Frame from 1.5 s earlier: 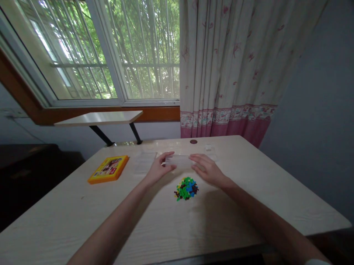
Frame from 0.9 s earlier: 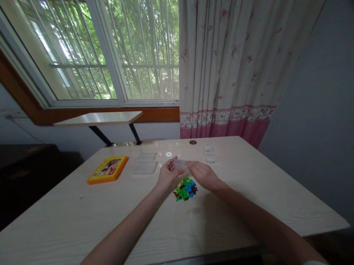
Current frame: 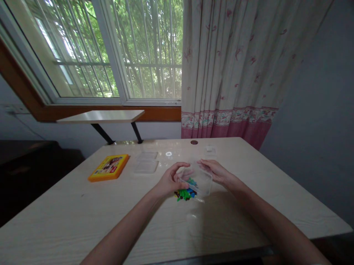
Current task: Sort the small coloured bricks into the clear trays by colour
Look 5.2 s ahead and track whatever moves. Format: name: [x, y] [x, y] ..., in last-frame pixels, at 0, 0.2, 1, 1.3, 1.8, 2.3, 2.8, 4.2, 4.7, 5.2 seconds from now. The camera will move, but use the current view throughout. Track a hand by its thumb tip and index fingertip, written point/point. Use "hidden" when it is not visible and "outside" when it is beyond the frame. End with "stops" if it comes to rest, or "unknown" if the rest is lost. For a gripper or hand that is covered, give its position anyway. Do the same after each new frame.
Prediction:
clear hinged plastic box: [196, 179] [196, 174] [194, 155] [196, 156] stops
clear hinged plastic box: [145, 166] [145, 166] [145, 166] [145, 166] [145, 166] [145, 166] [146, 166] [179, 170] stops
left hand: [187, 188]/[187, 167] [187, 185]/[185, 169] [191, 164]/[186, 159] [194, 165]/[189, 159] [196, 165]/[190, 157] [188, 163]/[185, 155] [161, 172]/[158, 164] [181, 179]/[177, 161] [181, 180]/[177, 162] [181, 176]/[177, 163]
right hand: [200, 161]/[200, 162] [205, 155]/[202, 159] [215, 160]/[214, 161] [215, 161]/[214, 162] [216, 161]/[215, 162] [217, 160]/[216, 160] [207, 164]/[205, 165] [189, 179]/[184, 171] [189, 180]/[182, 175] [189, 178]/[181, 173]

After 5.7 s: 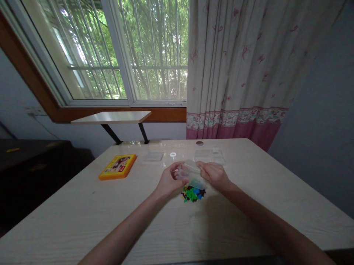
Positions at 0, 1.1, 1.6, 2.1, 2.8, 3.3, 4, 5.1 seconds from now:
clear hinged plastic box: [190, 173] [187, 166] [178, 158] [183, 156] [187, 156] [194, 156] stops
left hand: [189, 181]/[185, 164] [181, 175]/[175, 167] [175, 167]/[172, 162] [179, 165]/[177, 162] [183, 167]/[179, 164] [189, 166]/[186, 161] [187, 166]/[186, 162] [159, 160]/[158, 152]
right hand: [201, 169]/[195, 166] [213, 155]/[209, 160] [226, 157]/[223, 156] [222, 161]/[222, 156] [223, 161]/[223, 156] [228, 160]/[228, 156] [228, 160]/[230, 155] [229, 156]/[231, 153]

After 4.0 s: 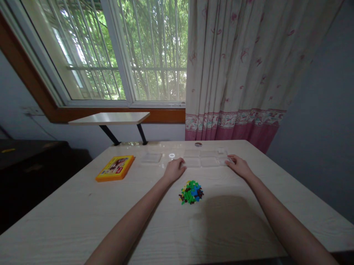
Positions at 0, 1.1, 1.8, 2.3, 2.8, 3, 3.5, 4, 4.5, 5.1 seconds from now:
clear hinged plastic box: [152, 158] [154, 157] [156, 160] [158, 161] [185, 169] [185, 170] [186, 172] [188, 172] [194, 180] [195, 181]
left hand: [185, 168]/[184, 163] [157, 161]/[157, 154] [151, 166]/[152, 160] [158, 164]/[157, 157] [185, 174]/[181, 161] [185, 174]/[181, 161] [190, 177]/[185, 162] [188, 177]/[184, 161] [182, 182]/[183, 171] [184, 187]/[184, 175]
right hand: [227, 161]/[228, 157] [227, 158]/[229, 155] [206, 172]/[202, 171] [201, 177]/[196, 175] [194, 179]/[188, 169] [194, 180]/[188, 169] [195, 178]/[188, 170] [198, 172]/[191, 168] [206, 161]/[201, 165] [206, 163]/[201, 167]

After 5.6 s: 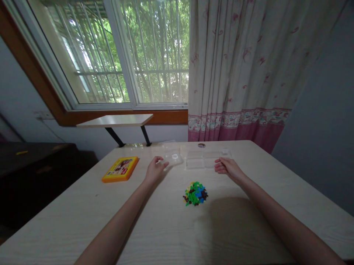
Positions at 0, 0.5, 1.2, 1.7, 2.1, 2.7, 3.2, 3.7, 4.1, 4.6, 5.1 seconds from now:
clear hinged plastic box: [183, 168] [173, 158] [178, 160] stops
yellow-orange plastic case: [121, 169] [121, 169] [121, 169] [121, 169] [121, 169] [119, 170] [133, 156] [195, 170] [199, 182] [190, 166] [194, 167]
right hand: [219, 158]/[217, 162] [242, 154]/[239, 157] [240, 159]/[239, 155] [240, 159]/[239, 155] [240, 159]/[239, 155] [240, 159]/[238, 157] [235, 156]/[233, 155] unknown

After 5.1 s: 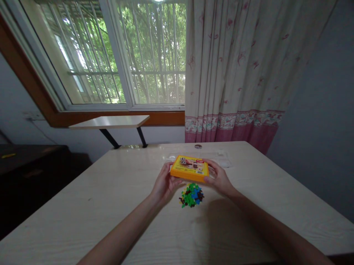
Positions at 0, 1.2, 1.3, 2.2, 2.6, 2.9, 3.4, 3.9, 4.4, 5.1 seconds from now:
clear hinged plastic box: [191, 152] [191, 152] [191, 152] [191, 152] [191, 152] [191, 152] [191, 152] [191, 152] [195, 161] [198, 161]
clear hinged plastic box: [171, 157] [171, 157] [171, 157] [171, 157] [171, 157] [171, 157] [171, 157] [171, 157] [178, 162] [181, 161]
yellow-orange plastic case: [190, 169] [192, 172] [192, 172] [164, 147] [145, 156] [151, 159] [153, 159] [154, 159] [158, 159] [160, 160]
left hand: [172, 167]/[174, 163] [177, 171]/[180, 164] [178, 176]/[179, 164] [150, 161]/[150, 148] [133, 163]/[136, 154] [138, 166]/[140, 158] [140, 166]/[143, 160] [139, 167]/[142, 161] [144, 166]/[147, 161] [145, 168]/[149, 161]
right hand: [203, 178]/[202, 161] [208, 162]/[202, 163] [210, 158]/[202, 163] [213, 149]/[209, 154] [232, 154]/[231, 155] [236, 158]/[234, 160] [232, 162]/[229, 161] [232, 162]/[229, 161] [235, 162]/[232, 161] [237, 162]/[234, 161]

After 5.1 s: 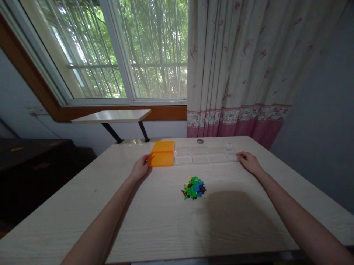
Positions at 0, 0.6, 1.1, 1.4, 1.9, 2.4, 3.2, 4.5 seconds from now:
left hand: [148, 162]/[152, 155] [148, 162]/[152, 155] [149, 161]/[151, 156] [161, 161]/[163, 158] [189, 190]/[192, 178] [192, 199]/[196, 183] [191, 195]/[195, 185] [196, 181]/[194, 184]
right hand: [239, 157]/[237, 156] [240, 157]/[238, 156] [240, 157]/[239, 155] [231, 156]/[229, 155] [204, 187]/[198, 181] [203, 195]/[202, 189] [203, 192]/[202, 190] [200, 185]/[199, 182]

